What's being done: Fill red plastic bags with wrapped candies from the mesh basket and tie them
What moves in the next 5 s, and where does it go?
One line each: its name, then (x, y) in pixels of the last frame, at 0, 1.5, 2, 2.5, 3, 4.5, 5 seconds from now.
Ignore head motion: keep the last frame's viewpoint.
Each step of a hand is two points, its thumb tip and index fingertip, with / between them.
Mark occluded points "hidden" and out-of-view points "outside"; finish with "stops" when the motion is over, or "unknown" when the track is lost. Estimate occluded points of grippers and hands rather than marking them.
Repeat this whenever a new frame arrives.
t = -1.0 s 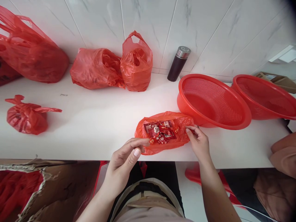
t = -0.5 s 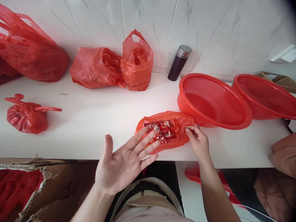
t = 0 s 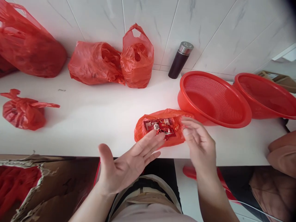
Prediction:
open red plastic bag of candies: (163, 128) (163, 128) (163, 128) (163, 128) (163, 128) (154, 134) (154, 116)
left hand: (99, 143)/(157, 133) (115, 143)/(167, 137) (115, 138)/(161, 139) (128, 144)/(137, 138) (127, 140)/(125, 142) (118, 134)/(120, 131) (70, 59)/(80, 50)
right hand: (184, 132)/(182, 123) (164, 129)/(150, 143) (164, 129)/(144, 141) (182, 128)/(171, 121) (194, 132)/(192, 132) (186, 127)/(181, 120) (231, 72)/(232, 74)

